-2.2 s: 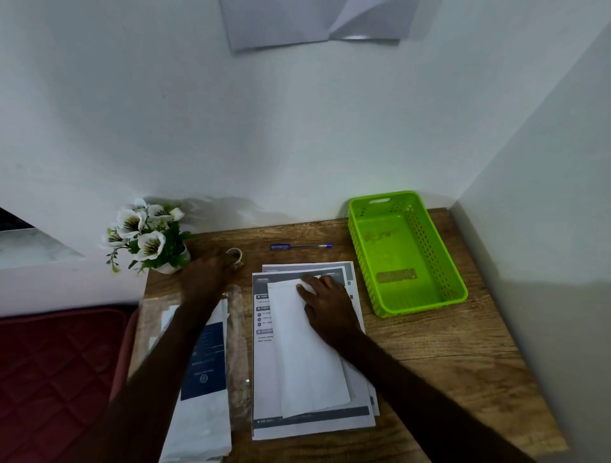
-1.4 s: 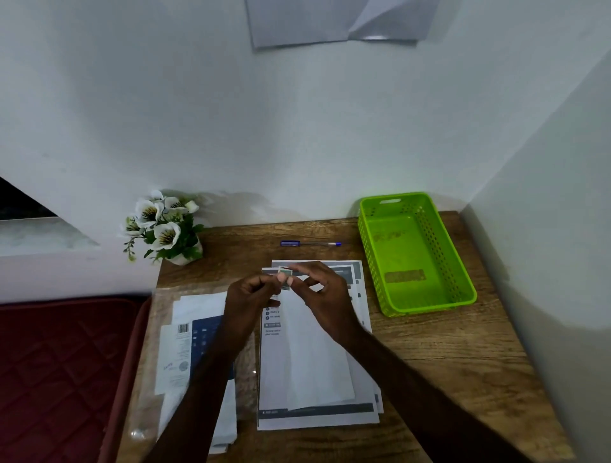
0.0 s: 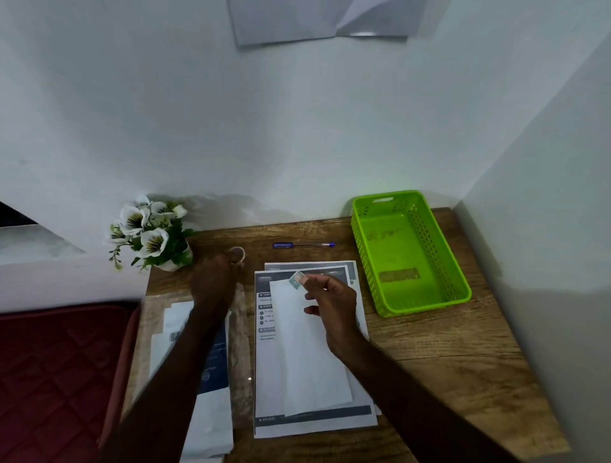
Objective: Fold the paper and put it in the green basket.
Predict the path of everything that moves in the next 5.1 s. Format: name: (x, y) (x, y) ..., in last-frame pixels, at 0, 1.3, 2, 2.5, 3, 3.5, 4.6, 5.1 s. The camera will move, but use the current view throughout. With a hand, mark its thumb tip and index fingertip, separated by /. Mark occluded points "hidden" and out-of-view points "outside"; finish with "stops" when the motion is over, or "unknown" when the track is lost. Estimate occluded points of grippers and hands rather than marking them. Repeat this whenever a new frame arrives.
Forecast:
teal postage stamp: (297, 280) (304, 291) (320, 280) stops
left hand: (238, 263)/(227, 271) (294, 290)/(292, 288) (314, 273)/(311, 275) (315, 278)/(311, 279) (315, 278)/(311, 279) (310, 274)/(309, 275) stops
right hand: (303, 279)/(304, 278) (311, 289)/(312, 295) (319, 280)/(323, 293) (315, 283)/(320, 296) (315, 283)/(321, 296) (322, 280)/(324, 298) (317, 286)/(328, 298) (313, 283)/(323, 304)

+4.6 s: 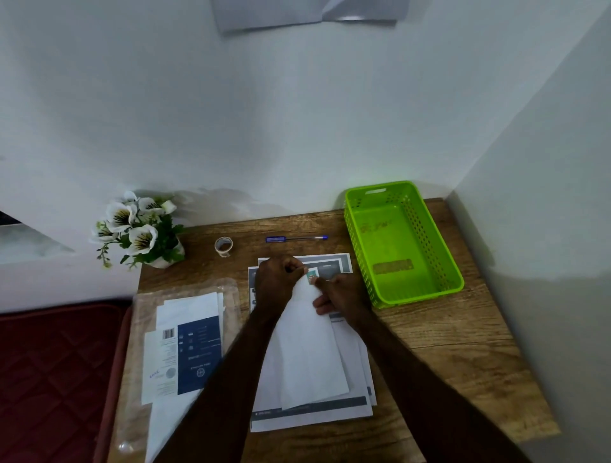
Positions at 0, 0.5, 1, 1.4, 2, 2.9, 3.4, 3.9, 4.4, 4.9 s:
white envelope: (310, 339) (310, 339) (304, 335) (306, 334) (303, 334) (302, 331) (304, 331) (304, 331) (296, 334) (307, 329)
left hand: (303, 268)/(301, 269) (304, 267)/(300, 267) (285, 270)/(281, 268) (284, 270)/(267, 268) (279, 270)/(279, 278) (274, 270)/(276, 279) (274, 268)/(274, 276) (274, 269)/(275, 278) (267, 273)/(269, 274) (267, 270)/(271, 271)
right hand: (311, 279)/(322, 291) (307, 276)/(318, 297) (318, 275)/(324, 288) (317, 275)/(323, 289) (318, 275)/(321, 289) (311, 268)/(317, 295) (312, 270)/(318, 296) (321, 281)/(321, 290) (326, 317)/(349, 291) (327, 346)/(322, 338)

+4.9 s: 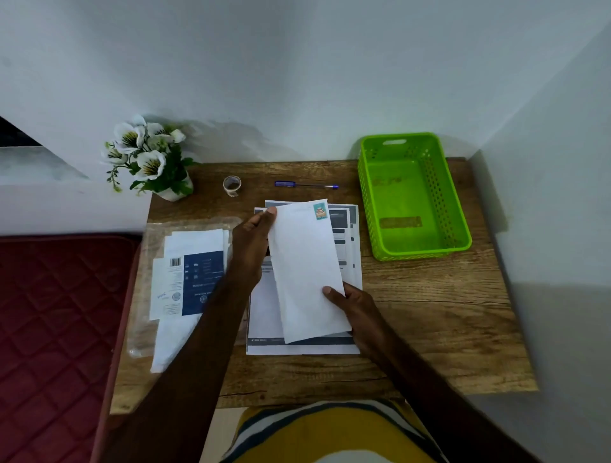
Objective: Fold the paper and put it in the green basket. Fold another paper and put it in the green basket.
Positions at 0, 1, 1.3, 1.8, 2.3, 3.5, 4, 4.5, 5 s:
white envelope: (306, 270) (418, 179) (401, 205) stops
printed sheet titled Store Kitchen Cloth: (304, 280) (304, 280) (304, 280) (304, 280) (302, 273) (300, 291) stops
left hand: (273, 209)/(277, 212) (294, 262)/(290, 242) (298, 267)/(292, 242) (312, 290)/(311, 268) (331, 319)/(323, 285) (281, 268)/(271, 243) (279, 269)/(268, 243) (280, 267)/(267, 242) (273, 271)/(265, 242)
right hand: (324, 288)/(320, 281) (414, 212)/(426, 189) (385, 207)/(403, 192) (306, 236)/(310, 214) (296, 239)/(304, 202) (297, 260)/(294, 240) (297, 261)/(300, 236) (308, 255)/(317, 232) (292, 263)/(303, 230)

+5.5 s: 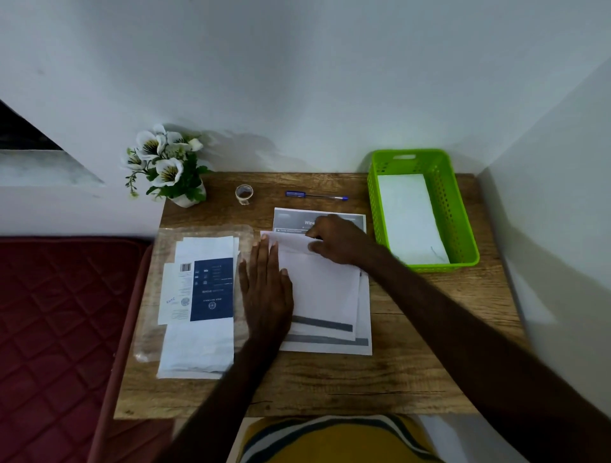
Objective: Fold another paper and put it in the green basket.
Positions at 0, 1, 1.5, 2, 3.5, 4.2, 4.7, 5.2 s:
printed sheet titled Store Kitchen Cloth: (310, 285) (314, 277) (314, 276) (317, 277) (310, 264) stops
left hand: (281, 269)/(271, 243) (296, 270)/(288, 246) (294, 270)/(284, 245) (301, 270)/(285, 246) (298, 282)/(287, 259) (296, 284)/(283, 258) (261, 264)/(256, 243) (182, 258)/(180, 238)
right hand: (310, 244)/(308, 239) (301, 272)/(300, 250) (330, 261)/(338, 240) (310, 266)/(319, 237) (313, 275)/(309, 257) (321, 280)/(343, 251) (287, 309)/(285, 301) (232, 370)/(225, 350)

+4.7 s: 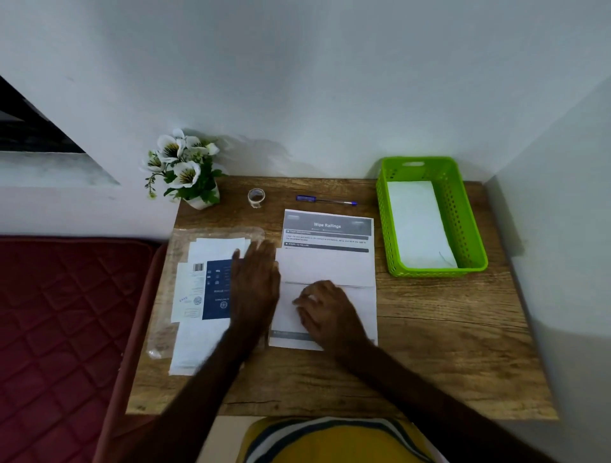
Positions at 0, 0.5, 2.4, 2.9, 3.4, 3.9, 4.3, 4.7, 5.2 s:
white envelope: hidden (206, 327) (208, 298) (276, 295) (261, 284) (244, 270) stops
left hand: (272, 265)/(268, 245) (196, 258)/(195, 238) unknown
right hand: (298, 309)/(296, 301) (243, 368)/(236, 348) (273, 232)/(267, 243) (326, 247)/(323, 249) (325, 251)/(320, 256) (319, 273)/(320, 271) (345, 282)/(364, 264) (344, 278)/(382, 261) (344, 275)/(375, 267)

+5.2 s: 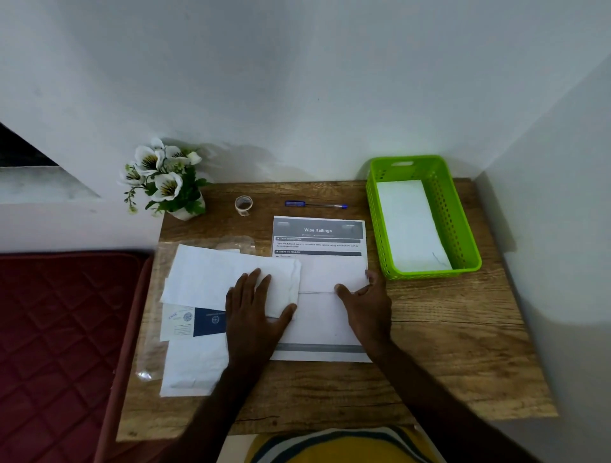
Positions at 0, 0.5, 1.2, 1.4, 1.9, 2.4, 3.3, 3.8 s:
printed sheet titled Store Kitchen Cloth: (323, 275) (317, 278) (320, 279) (319, 276) (348, 255) (334, 287) (331, 279) (323, 271)
right hand: (337, 282)/(368, 271) (345, 277)/(351, 283) (338, 275)/(349, 259) (343, 267)/(341, 264) (392, 239)/(382, 234) (364, 250)/(365, 263) (365, 239)/(363, 254) (360, 251)/(354, 235)

